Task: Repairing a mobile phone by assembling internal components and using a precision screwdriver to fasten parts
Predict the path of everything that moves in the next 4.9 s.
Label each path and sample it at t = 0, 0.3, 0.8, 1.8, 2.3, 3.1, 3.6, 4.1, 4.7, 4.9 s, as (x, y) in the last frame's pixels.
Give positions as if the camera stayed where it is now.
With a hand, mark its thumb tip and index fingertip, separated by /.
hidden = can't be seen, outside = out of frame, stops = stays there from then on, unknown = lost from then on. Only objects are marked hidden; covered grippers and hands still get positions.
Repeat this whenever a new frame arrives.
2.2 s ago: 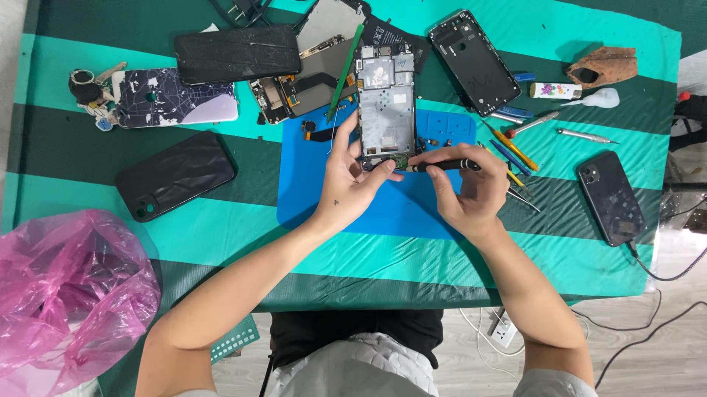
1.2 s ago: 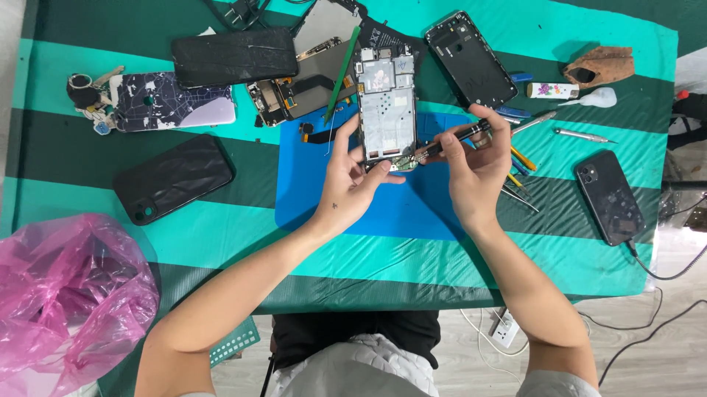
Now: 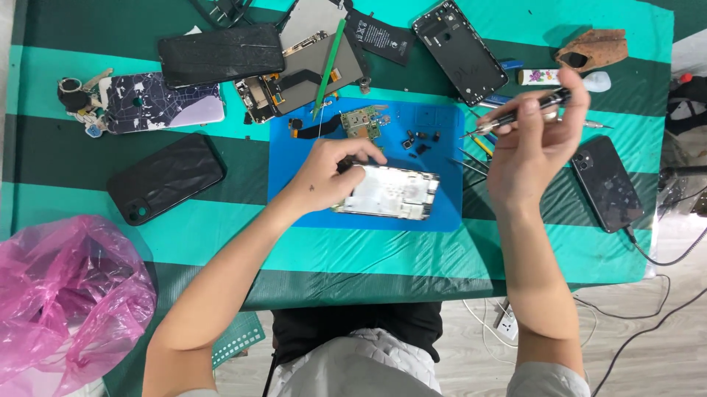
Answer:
open phone chassis with silver plate: (384, 192) (404, 187) (402, 190) (399, 192) (399, 191) stops
black precision screwdriver: (519, 114) (459, 128) (415, 142) (406, 145) (407, 146) (407, 147) (406, 146) (406, 146) hidden hidden
left hand: (361, 168)/(386, 163) (372, 208)/(397, 146) (364, 207)/(391, 143) (368, 205)/(359, 167) (368, 206)/(360, 167) (370, 205)/(360, 167) (369, 204)/(360, 167) (369, 204)/(359, 170) (371, 203)/(364, 164) (371, 204)/(369, 161)
right hand: (526, 101)/(555, 75) (465, 113)/(485, 86) (408, 141)/(426, 108) (397, 147)/(412, 116) (397, 147)/(410, 117) (399, 147)/(412, 115) (398, 148)/(410, 115) (399, 148)/(410, 116) (368, 180)/(370, 158) (368, 179)/(366, 158)

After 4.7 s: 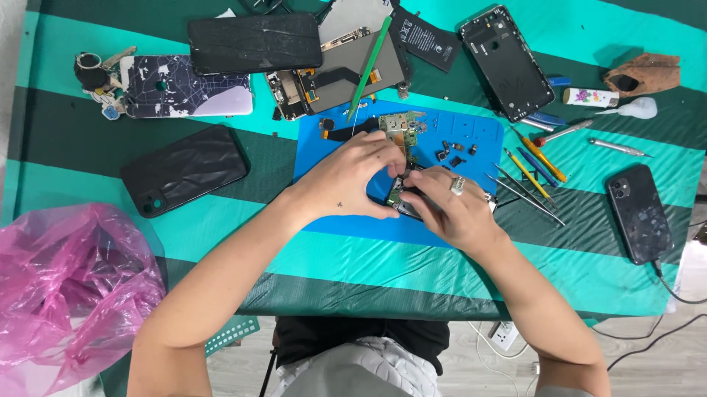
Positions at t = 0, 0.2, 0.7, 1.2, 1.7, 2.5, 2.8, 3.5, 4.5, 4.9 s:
left hand: (400, 215)/(398, 174) (400, 216)/(403, 171) (403, 217)/(412, 163) (401, 217)/(410, 161) (402, 219)/(411, 164) (404, 217)/(412, 160) (404, 222)/(409, 161) (405, 219)/(414, 160) stops
right hand: (402, 192)/(409, 171) (402, 191)/(406, 170) (395, 192)/(400, 174) (401, 187)/(398, 167) (405, 184)/(401, 169) (399, 197)/(399, 173) (407, 189)/(398, 181) (398, 193)/(401, 177) (403, 194)/(394, 181) (404, 197)/(393, 183)

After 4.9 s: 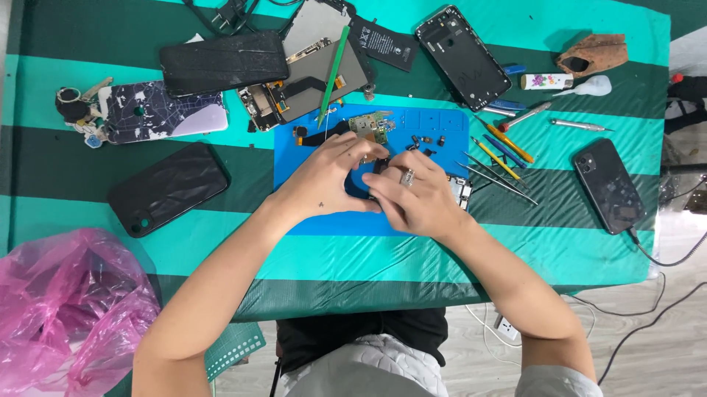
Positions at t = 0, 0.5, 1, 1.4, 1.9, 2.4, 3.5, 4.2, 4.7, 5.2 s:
black precision screwdriver: hidden hidden hidden (466, 132) (482, 108) (478, 102) (431, 140) (439, 141) stops
left hand: (385, 210)/(386, 153) (384, 211)/(385, 151) (382, 213)/(387, 151) (383, 215)/(386, 154) (380, 213)/(384, 157) (380, 214)/(385, 157) (392, 180)/(389, 160) (383, 170)/(365, 136) (382, 172)/(356, 124) (385, 172)/(359, 117)
right hand: (375, 190)/(363, 178) (370, 195)/(366, 173) (370, 192)/(363, 187) (465, 127)/(500, 98) (483, 93)/(503, 80) (473, 92)/(500, 83) (433, 135)/(449, 110) (441, 136)/(462, 115) (432, 146)/(460, 130) (437, 141)/(464, 120)

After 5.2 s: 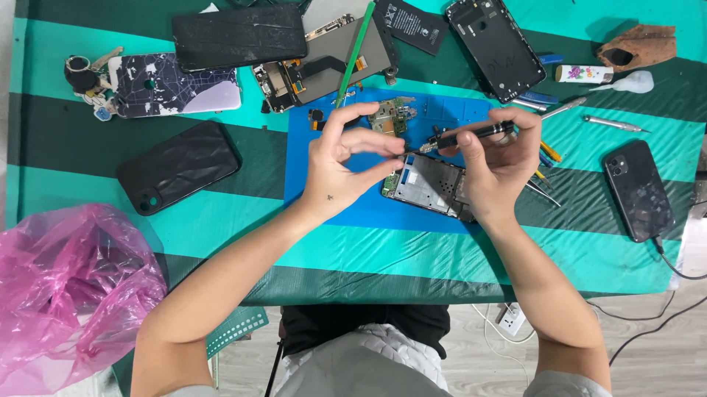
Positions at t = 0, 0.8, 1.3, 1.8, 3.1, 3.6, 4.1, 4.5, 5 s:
black precision screwdriver: (466, 136) (449, 140) (447, 141) (444, 142) (442, 143) (441, 144) (431, 145) stops
left hand: (404, 164)/(381, 104) (400, 206)/(413, 113) (399, 208)/(410, 109) stops
right hand: (462, 133)/(494, 113) (446, 144)/(470, 107) (444, 144)/(467, 108) (441, 145)/(463, 110) (436, 148)/(454, 116) (436, 147)/(453, 116) (441, 146)/(435, 116) (430, 145)/(430, 114) (423, 147)/(427, 123)

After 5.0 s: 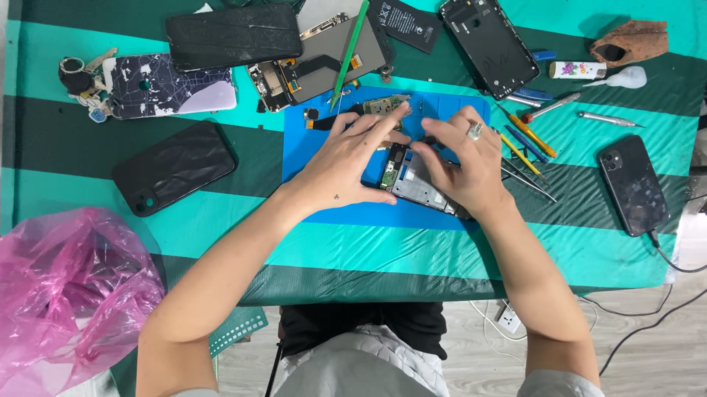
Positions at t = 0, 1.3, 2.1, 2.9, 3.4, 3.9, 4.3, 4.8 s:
black precision screwdriver: (426, 140) (428, 140) hidden (497, 99) (467, 114) (437, 127) stops
right hand: (418, 143)/(422, 120) (417, 139)/(419, 119) (446, 122)/(451, 108) (483, 96)/(506, 69) (472, 103)/(499, 69) (438, 120)/(451, 88) stops

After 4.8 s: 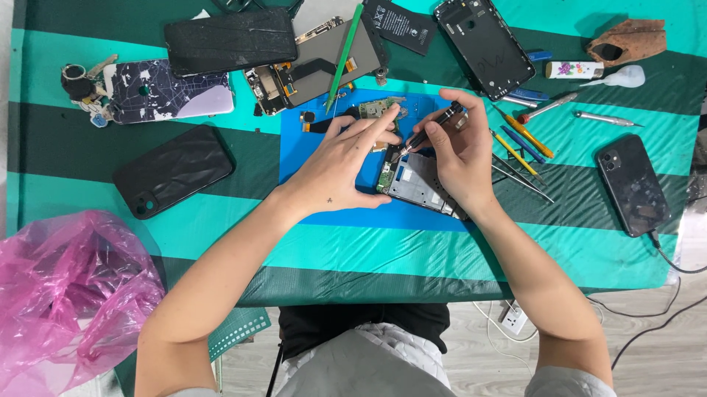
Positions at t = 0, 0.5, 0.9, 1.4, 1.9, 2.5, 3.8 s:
left hand: (388, 199)/(396, 108) (388, 198)/(395, 107) (388, 199)/(396, 108) (391, 201)/(403, 118) (391, 201)/(404, 125) stops
right hand: (432, 122)/(442, 90) (436, 124)/(447, 91) (437, 126)/(449, 93) (439, 123)/(453, 90) (432, 128)/(450, 96) (442, 123)/(461, 94) (439, 123)/(454, 92)

